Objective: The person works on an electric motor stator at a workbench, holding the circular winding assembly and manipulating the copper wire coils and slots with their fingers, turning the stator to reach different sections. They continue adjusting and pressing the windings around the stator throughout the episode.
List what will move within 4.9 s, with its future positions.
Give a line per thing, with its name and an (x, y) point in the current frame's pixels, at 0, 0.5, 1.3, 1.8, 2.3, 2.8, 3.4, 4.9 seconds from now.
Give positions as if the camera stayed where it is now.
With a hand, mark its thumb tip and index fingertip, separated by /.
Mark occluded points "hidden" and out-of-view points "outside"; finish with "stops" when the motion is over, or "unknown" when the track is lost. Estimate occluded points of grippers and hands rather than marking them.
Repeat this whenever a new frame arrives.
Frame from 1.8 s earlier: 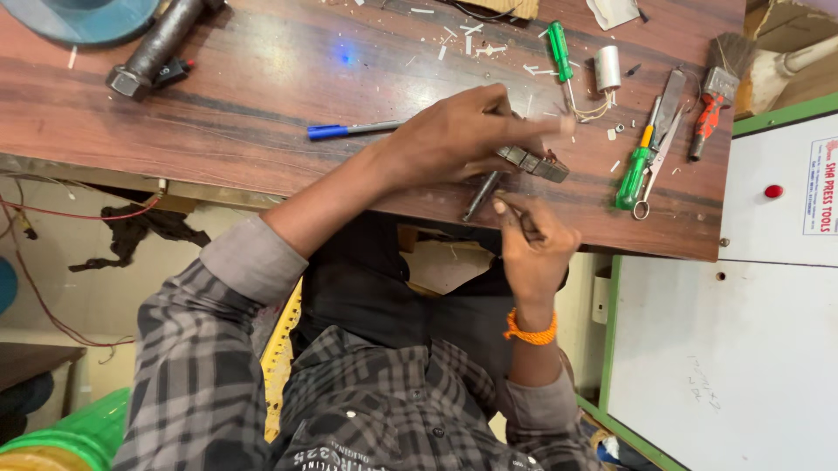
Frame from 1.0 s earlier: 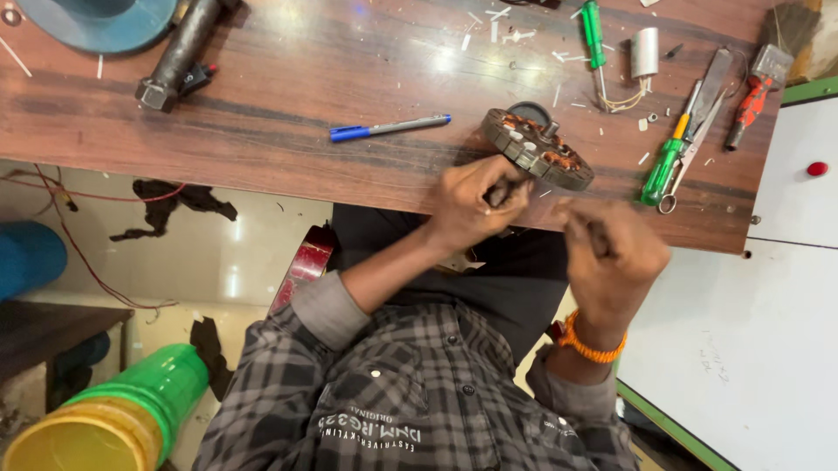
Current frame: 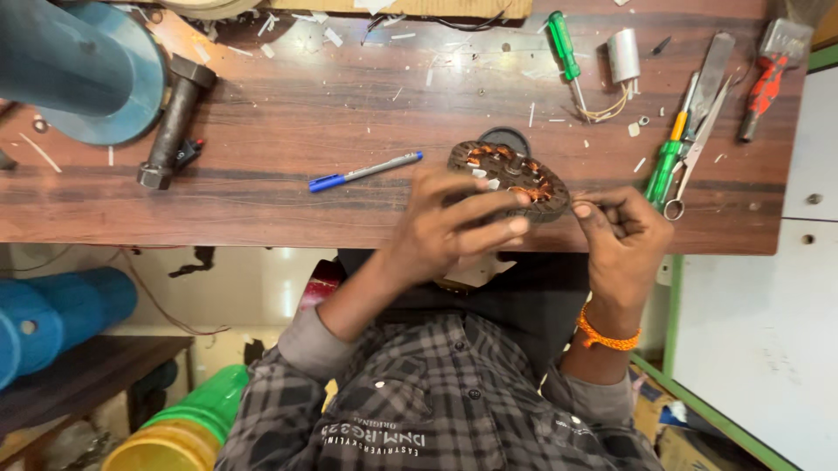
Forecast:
motor stator with copper windings: (511, 179) (512, 187) (500, 192) (483, 195) (496, 189) (496, 207) (500, 207) (485, 194)
left hand: (507, 241)/(519, 229) (493, 228)/(520, 192) (479, 234)/(487, 229) (483, 228)/(469, 232) (498, 225)/(493, 226) (505, 248)/(523, 214) (489, 228)/(519, 180) (491, 229)/(486, 229)
right hand: (579, 205)/(585, 200) (514, 248)/(520, 244) (513, 281)/(520, 272) (519, 195)/(524, 188) (541, 172)/(544, 171) (572, 209)/(576, 206) (537, 245)/(548, 246) (519, 199)/(523, 192)

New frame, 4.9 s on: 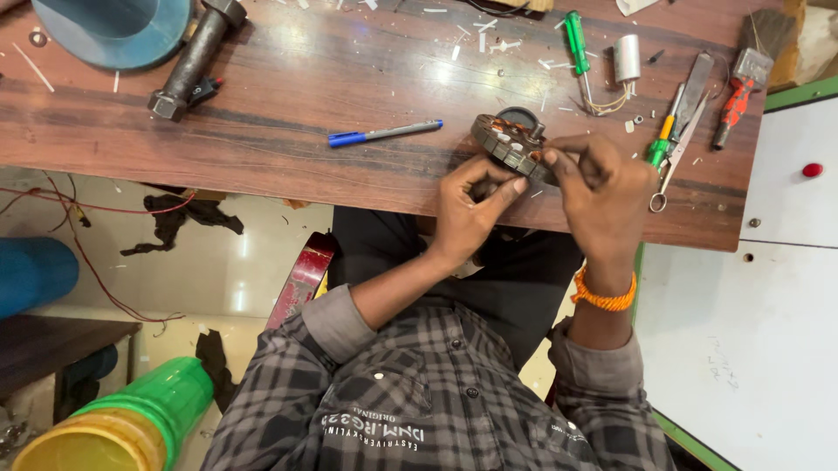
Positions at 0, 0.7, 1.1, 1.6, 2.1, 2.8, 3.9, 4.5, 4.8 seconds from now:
motor stator with copper windings: (519, 149) (535, 152) (535, 153) (527, 155) (525, 156) (528, 155) (529, 162) (526, 160) (522, 160)
left hand: (520, 184)/(515, 185) (537, 196)/(569, 147) (518, 182)/(554, 137) (522, 213)/(536, 197) (527, 194)/(518, 195) (535, 198)/(534, 172) (500, 201)/(536, 196) (503, 196)/(511, 188) (520, 194)/(506, 197)
right hand: (554, 152)/(560, 145) (588, 157)/(590, 152) (550, 212)/(557, 208) (528, 226)/(536, 219) (559, 193)/(567, 190) (583, 155)/(586, 155) (517, 213)/(518, 213) (530, 232)/(539, 221) (560, 174)/(569, 175)

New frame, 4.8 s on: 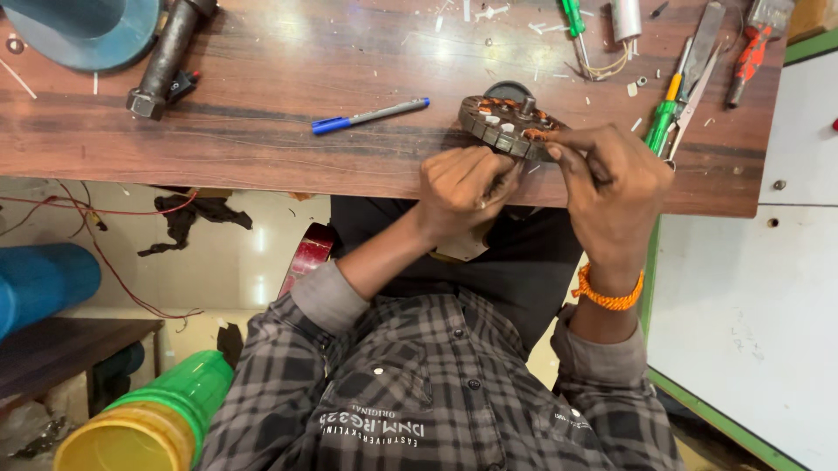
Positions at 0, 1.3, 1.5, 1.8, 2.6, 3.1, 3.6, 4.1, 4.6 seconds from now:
left hand: (516, 166)/(501, 170) (518, 183)/(542, 171) (508, 178)/(512, 169) (511, 169)/(505, 172) (523, 172)/(563, 157) (509, 158)/(543, 165) (512, 191)/(506, 171) (510, 178)/(509, 168) (513, 162)/(498, 160)
right hand: (557, 141)/(566, 141) (517, 194)/(523, 188) (524, 203)/(529, 193) (557, 196)/(566, 191) (600, 166)/(602, 159) (525, 185)/(527, 182) (516, 205)/(521, 199) (530, 203)/(539, 196) (541, 125)/(545, 121)

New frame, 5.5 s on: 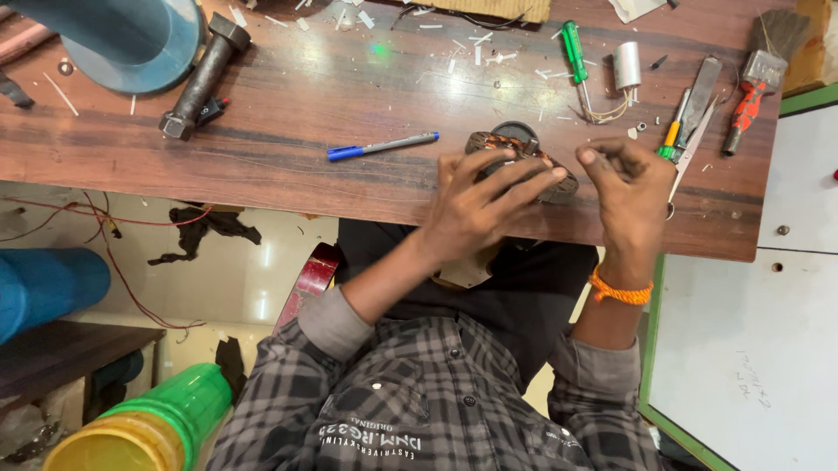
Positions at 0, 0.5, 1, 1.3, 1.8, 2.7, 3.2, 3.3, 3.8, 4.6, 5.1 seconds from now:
left hand: (533, 207)/(553, 177) (523, 191)/(545, 177) (507, 206)/(510, 200) (512, 201)/(498, 208) (519, 199)/(512, 197) (514, 189)/(558, 165) (518, 179)/(549, 168) (514, 182)/(546, 168) (498, 206)/(508, 197) (518, 202)/(511, 194) (520, 201)/(546, 162)
right hand: (582, 153)/(589, 149) (533, 226)/(539, 224) (527, 237)/(534, 229) (544, 223)/(555, 220) (565, 153)/(571, 150) (571, 220)/(578, 212) (532, 219)/(533, 212) (522, 215)/(525, 210) (525, 240)/(529, 224) (579, 161)/(584, 161) (545, 238)/(549, 232)

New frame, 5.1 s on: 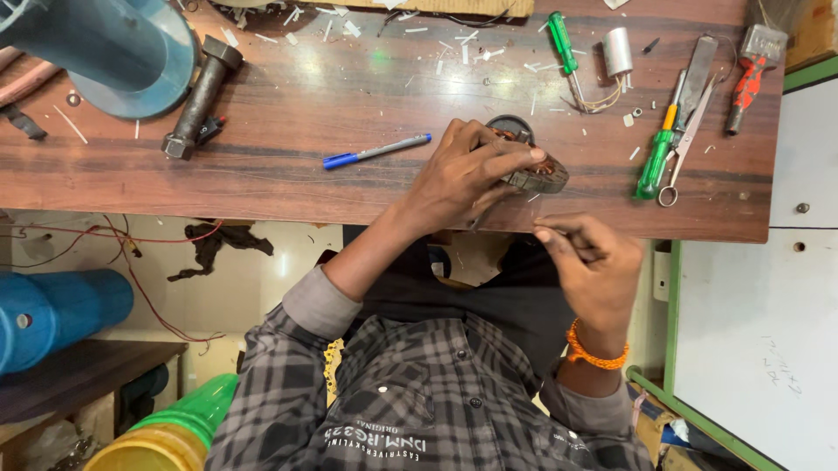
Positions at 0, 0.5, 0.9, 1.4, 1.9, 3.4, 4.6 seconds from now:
left hand: (517, 194)/(537, 153) (512, 217)/(516, 205) (508, 204)/(504, 195) (508, 185)/(502, 188) (517, 194)/(546, 158) (509, 207)/(524, 195) (498, 207)/(504, 196)
right hand: (545, 230)/(548, 224) (524, 236)/(529, 228) (534, 178)/(539, 172) (557, 149)/(559, 144) (557, 218)/(565, 213) (586, 163)/(592, 164) (535, 231)/(543, 220)

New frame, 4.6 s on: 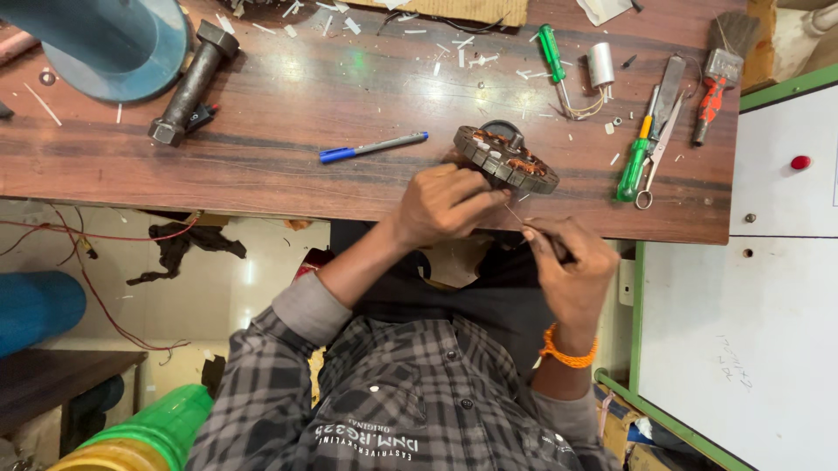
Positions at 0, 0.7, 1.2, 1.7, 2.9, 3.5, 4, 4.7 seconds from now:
left hand: (493, 204)/(500, 193) (504, 182)/(496, 192) (512, 195)/(558, 163) (510, 193)/(541, 163) (501, 185)/(492, 190) (512, 189)/(545, 163) (510, 193)/(523, 169) (504, 225)/(513, 208)
right hand: (529, 227)/(537, 217) (549, 151)/(554, 149) (572, 182)/(574, 181) (526, 222)/(535, 218) (540, 151)/(542, 146) (553, 209)/(557, 207) (543, 212)/(551, 209) (509, 220)/(515, 216)

